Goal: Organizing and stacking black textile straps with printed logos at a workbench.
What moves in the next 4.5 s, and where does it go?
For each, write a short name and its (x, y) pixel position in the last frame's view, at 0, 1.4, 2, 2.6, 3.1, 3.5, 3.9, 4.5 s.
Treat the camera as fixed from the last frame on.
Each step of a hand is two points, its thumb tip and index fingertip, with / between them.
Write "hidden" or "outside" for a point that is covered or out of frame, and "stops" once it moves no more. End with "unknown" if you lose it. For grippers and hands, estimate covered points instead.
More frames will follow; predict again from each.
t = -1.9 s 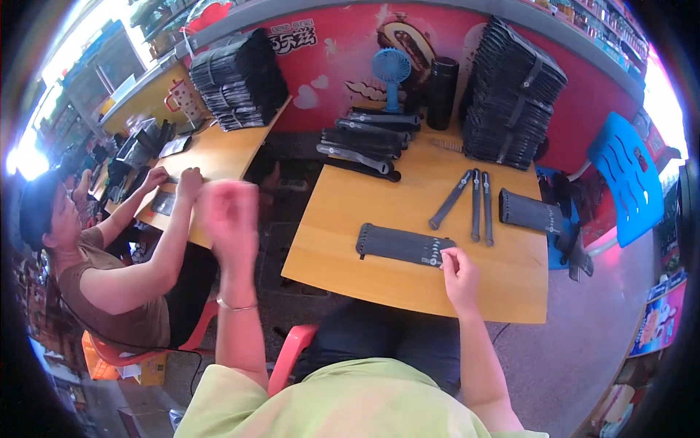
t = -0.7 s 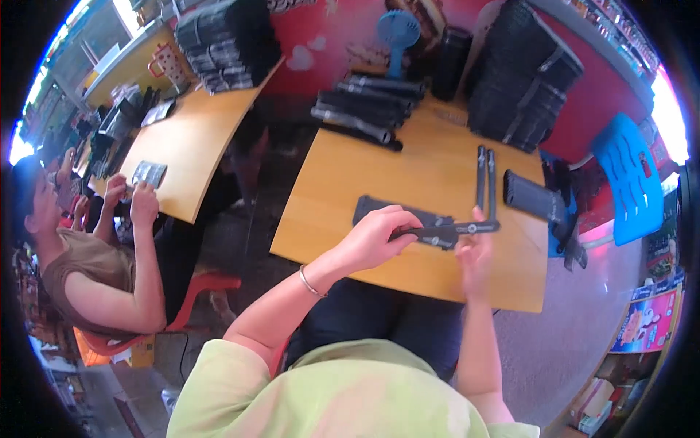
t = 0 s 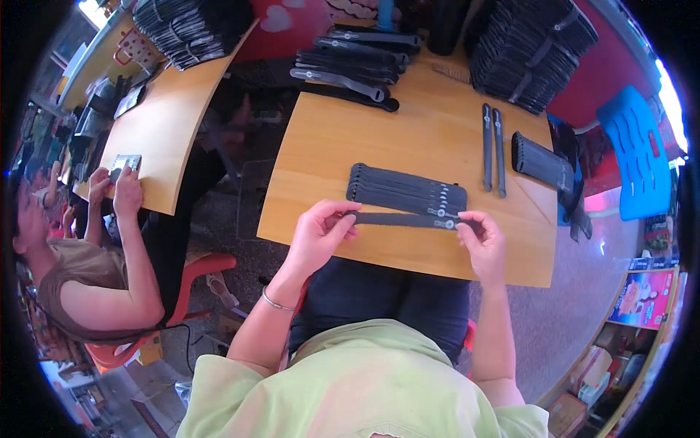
left hand: (356, 218)/(360, 208) (349, 194)/(347, 190) stops

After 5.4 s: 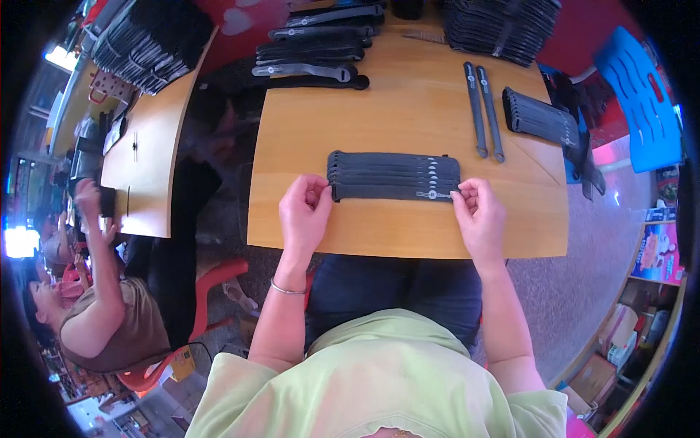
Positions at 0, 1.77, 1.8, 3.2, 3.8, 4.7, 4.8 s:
black strap with white logo: (476, 108) (476, 108) (476, 108) (476, 108) (452, 99) (426, 194) (425, 194)
black strap with white logo: (491, 113) (491, 113) (491, 113) (491, 113) (489, 105) (429, 219) (430, 216)
left hand: (330, 186)/(327, 184) (330, 187)/(327, 183) (330, 187)/(327, 183) (331, 182)/(323, 175) (336, 182)/(326, 177) (354, 201)/(347, 176) (353, 204)/(354, 187)
right hand: (459, 191)/(467, 186) (457, 191)/(466, 185) (457, 191)/(466, 185) (481, 176)/(487, 164) (468, 116)/(477, 93) (373, 218)/(365, 211) (373, 220)/(367, 209)

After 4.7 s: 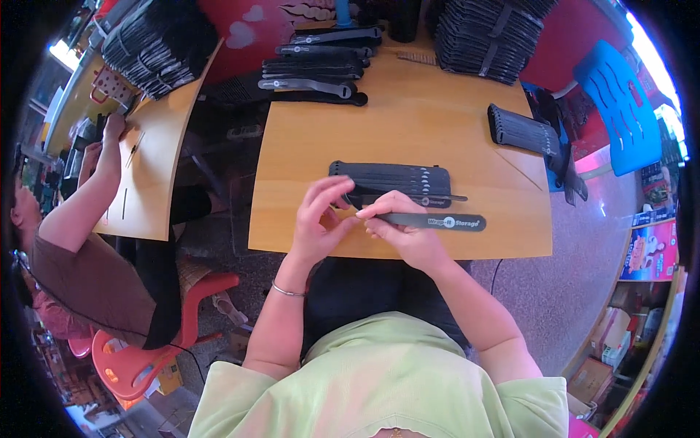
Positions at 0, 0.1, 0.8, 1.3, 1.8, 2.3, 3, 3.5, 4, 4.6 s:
black strap with white logo: (421, 197) (420, 198) (280, 136) (441, 231) (407, 209) (393, 208) (387, 204) stops
black strap with white logo: (424, 220) (425, 218) (468, 173) (490, 148) stops
left hand: (354, 206)/(349, 183) (353, 210)/(355, 193) (284, 194)/(286, 190) (369, 239)/(374, 235) (346, 213)/(346, 204) (333, 208)/(335, 200) (331, 199)/(329, 195) stops
right hand: (373, 220)/(367, 213) (374, 222)/(368, 211) (419, 196)/(421, 193) (455, 238)/(433, 176) (467, 204)/(469, 196) (456, 208)/(455, 204) (449, 205)/(457, 199) stops

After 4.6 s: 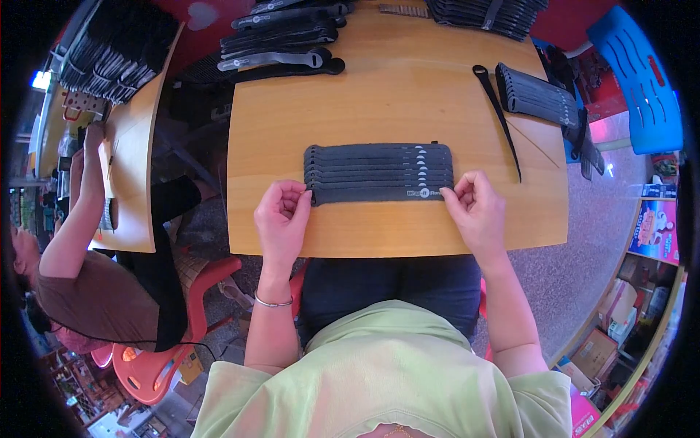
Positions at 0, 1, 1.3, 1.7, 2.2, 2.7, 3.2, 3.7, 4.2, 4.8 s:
black strap with white logo: (501, 120) (501, 120) (501, 120) (501, 120) (502, 121) (367, 218) (376, 204) stops
left hand: (310, 191)/(306, 187) (310, 189)/(306, 186) (311, 188)/(306, 187) (312, 188)/(306, 186) (307, 189)/(301, 188) (327, 213)/(306, 171) (311, 199)/(315, 193) (308, 193)/(307, 182) (314, 197)/(311, 193) (314, 196)/(308, 194)
right hand: (448, 188)/(464, 187) (448, 187)/(463, 185) (448, 187)/(464, 185) (448, 188)/(463, 181) (518, 160)/(524, 150) (448, 207)/(443, 203) (445, 200)/(445, 185) (450, 194)/(455, 185) stops

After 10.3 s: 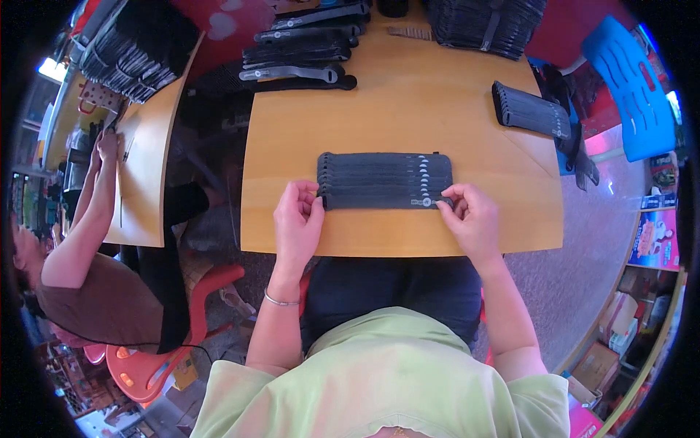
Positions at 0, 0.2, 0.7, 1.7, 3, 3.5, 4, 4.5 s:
left hand: (321, 197)/(319, 186) (321, 197)/(318, 186) (322, 195)/(319, 186) (322, 198)/(319, 194) (403, 252)/(368, 191) (401, 248)/(362, 191) (399, 248)/(362, 190) (341, 234)/(296, 187)
right hand: (446, 201)/(452, 194) (447, 199)/(453, 193) (446, 198)/(453, 192) (446, 198)/(454, 189) (445, 197)/(454, 188) (449, 195)/(455, 190) (455, 195)/(461, 184) (458, 190)/(463, 179)

